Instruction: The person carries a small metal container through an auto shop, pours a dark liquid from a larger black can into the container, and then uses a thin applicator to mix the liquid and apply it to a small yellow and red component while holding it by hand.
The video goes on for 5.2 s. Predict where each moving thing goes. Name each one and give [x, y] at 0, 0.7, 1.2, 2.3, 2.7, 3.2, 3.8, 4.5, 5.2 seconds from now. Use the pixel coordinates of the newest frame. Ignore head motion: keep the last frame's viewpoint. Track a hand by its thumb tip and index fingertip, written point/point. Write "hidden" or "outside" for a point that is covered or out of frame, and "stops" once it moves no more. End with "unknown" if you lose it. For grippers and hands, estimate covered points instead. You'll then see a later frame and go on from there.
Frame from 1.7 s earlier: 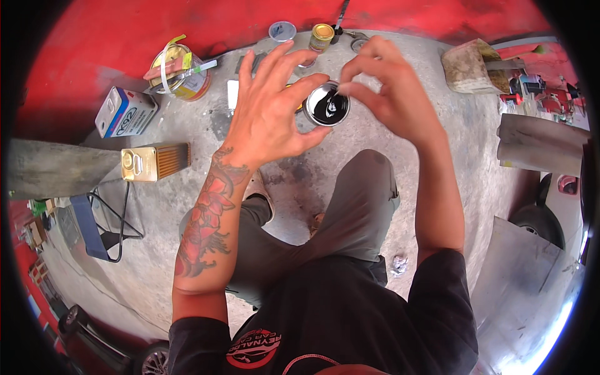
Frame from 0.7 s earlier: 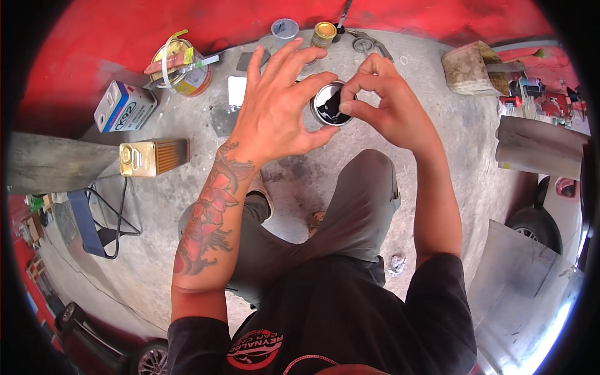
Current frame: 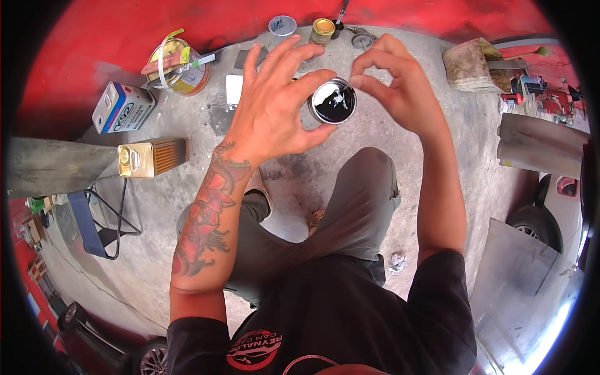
small metal can of black paint: [332, 101] [329, 100] [334, 101] [335, 97] [334, 96] [335, 96] [332, 99] [328, 101] [344, 99]
thin mixing stick: [345, 88] [342, 98] [360, 92] [362, 91] [361, 90] [361, 89] [334, 98] [349, 93] [362, 88]
left hand: [320, 118]/[331, 74] [318, 117]/[329, 75] [323, 116]/[333, 75] [323, 112]/[333, 69] [323, 112]/[332, 69] [323, 112]/[332, 69] [322, 114]/[331, 71] [324, 114]/[334, 72] [335, 115]/[339, 74]
right hand: [349, 84]/[352, 75] [351, 93]/[354, 84] [367, 88]/[372, 79] [369, 87]/[375, 78] [367, 86]/[374, 77] [364, 87]/[372, 77] [343, 94]/[345, 84] [344, 95]/[348, 84] [365, 86]/[367, 76]

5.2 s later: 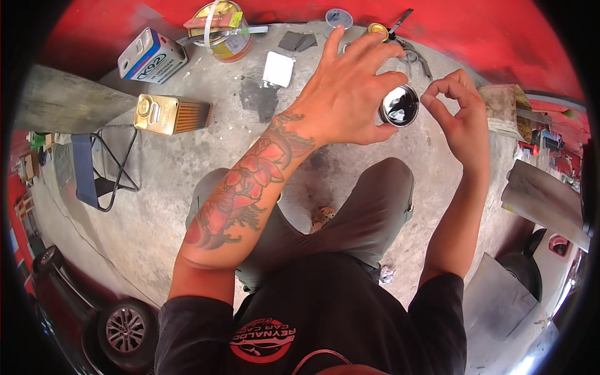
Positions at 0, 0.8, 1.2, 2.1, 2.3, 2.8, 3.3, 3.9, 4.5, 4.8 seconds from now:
small metal can of black paint: [399, 106] [394, 109] [397, 111] [398, 116] [397, 117] [397, 120] [398, 115] [405, 114] [406, 107] [403, 106]
thin mixing stick: [417, 101] [415, 103] [413, 103] [407, 107] [409, 109] [397, 116] [413, 120] [440, 119] [443, 122] [443, 124]
left hand: [385, 119]/[402, 82] [382, 120]/[402, 83] [382, 123]/[402, 85] [383, 128]/[405, 92] [380, 128]/[406, 93] [383, 128]/[408, 93] [382, 126]/[409, 93] [390, 123]/[410, 87] [390, 118]/[411, 83] unknown
right hand: [420, 100]/[424, 91] [408, 106]/[415, 99] [421, 99]/[428, 94] [413, 113]/[420, 106] [417, 110]/[423, 104] [410, 111]/[415, 101] [420, 116]/[425, 112] [448, 118]/[457, 113] [448, 121]/[456, 118] [449, 122]/[456, 121]

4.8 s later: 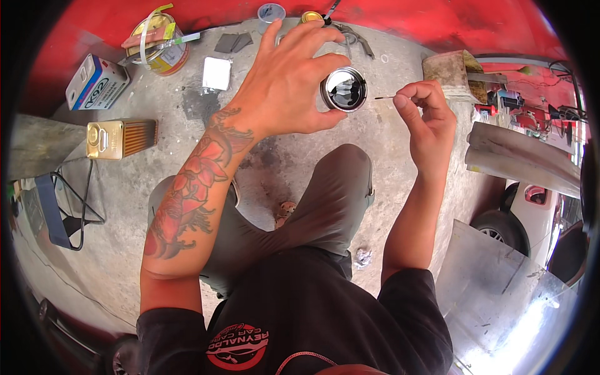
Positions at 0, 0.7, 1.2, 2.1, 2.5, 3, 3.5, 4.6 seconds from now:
small metal can of black paint: [338, 86] [329, 84] [152, 90] [112, 147] [104, 137] [110, 144] stops
thin mixing stick: [384, 97] [372, 86] [347, 99] hidden hidden hidden hidden hidden
yellow masking tape strip: hidden hidden outside outside outside outside [218, 45] [225, 144]
right hand: [391, 94]/[398, 93] [388, 86]/[393, 83] [354, 97]/[351, 97] [294, 136]/[297, 130] [319, 149]/[318, 139] [306, 153]/[311, 140] [301, 123]/[307, 104] [341, 75]/[334, 69]

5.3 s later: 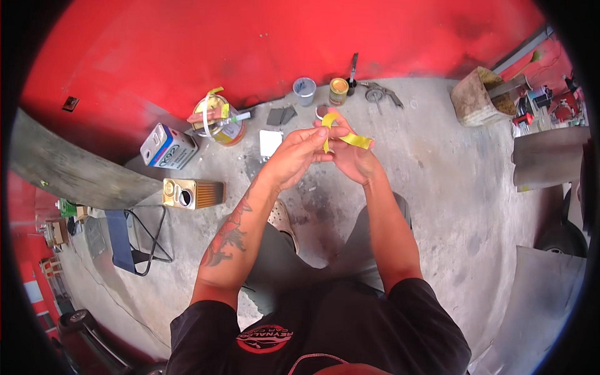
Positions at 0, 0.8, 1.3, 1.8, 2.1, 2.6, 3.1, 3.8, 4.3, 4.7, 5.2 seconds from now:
yellow masking tape strip: [343, 136] outside [295, 51] [353, 157] [416, 146] [399, 181] [395, 172] [376, 178] [386, 186] [385, 181] [383, 176]
left hand: [323, 124]/[344, 131] [228, 10]/outside [279, 58]/outside [332, 161]/[345, 71] [325, 128]/[317, 69] [376, 170]/[393, 165] [378, 165]/[388, 159] [351, 170]/[340, 156] [370, 180]/[383, 173] [367, 167]/[377, 164] [367, 168]/[374, 164]
right hand: [379, 140]/[332, 107] [372, 187]/[373, 176] [370, 188]/[373, 176] [354, 157]/[354, 141] [417, 151]/[414, 152] [412, 182]/[407, 183] [392, 191]/[420, 170] [391, 185]/[392, 187] [395, 184]/[392, 189] [395, 180]/[396, 173] [382, 182]/[381, 170]

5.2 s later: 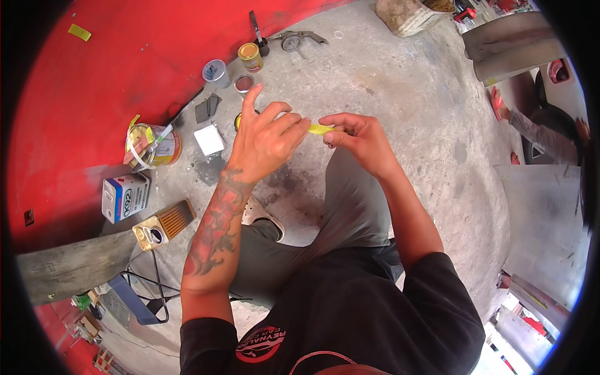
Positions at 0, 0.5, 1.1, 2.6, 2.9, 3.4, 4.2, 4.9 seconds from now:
yellow masking tape strip: [321, 128] [313, 137] [286, 144] hidden [216, 304] [223, 317] [223, 314] [222, 310]
left hand: [300, 127]/[305, 120] [295, 140]/[292, 136] [272, 149]/[288, 129] [224, 306]/[228, 308] [220, 336]/[207, 340] [221, 331]/[210, 326] [218, 322]/[214, 319] [226, 315]/[223, 314]
right hand: [324, 134]/[318, 121] [326, 136]/[319, 124] [301, 140]/[303, 147] [222, 285]/[219, 287] [215, 300]/[211, 298] [225, 314]/[229, 313] [225, 313]/[207, 312] [227, 301]/[216, 307]

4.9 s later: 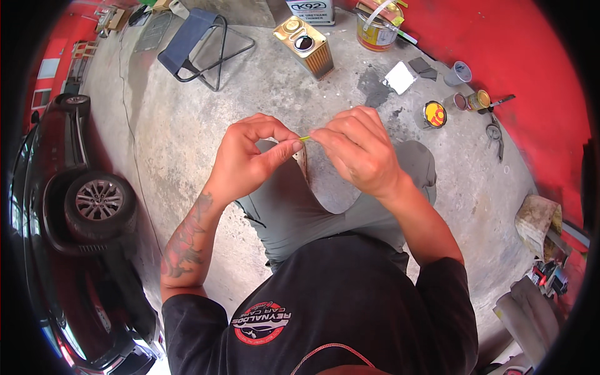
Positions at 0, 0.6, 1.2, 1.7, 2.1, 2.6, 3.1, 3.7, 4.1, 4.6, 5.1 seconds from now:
yellow masking tape strip: [306, 139] [319, 155] [336, 152] [320, 151] [350, 156] [337, 152] [318, 145] [333, 149] [313, 155] [314, 160] [329, 154]
left hand: [297, 146]/[294, 142] [301, 147]/[321, 135] [306, 154]/[318, 146] [305, 153]/[305, 147] [299, 151]/[317, 143] [300, 148]/[310, 144] [305, 146]/[308, 139] [295, 136]/[296, 134] [301, 155]/[314, 143] [304, 158]/[309, 150] [296, 151]/[298, 145]
right hand: [326, 143]/[318, 131] [331, 156]/[324, 153] [325, 155]/[323, 145] [327, 153]/[328, 145] [325, 153]/[323, 151] [322, 152]/[322, 138] [328, 148]/[324, 139] [324, 146]/[325, 142] [319, 158]/[313, 153] [318, 161]/[313, 156] [317, 163]/[321, 150]

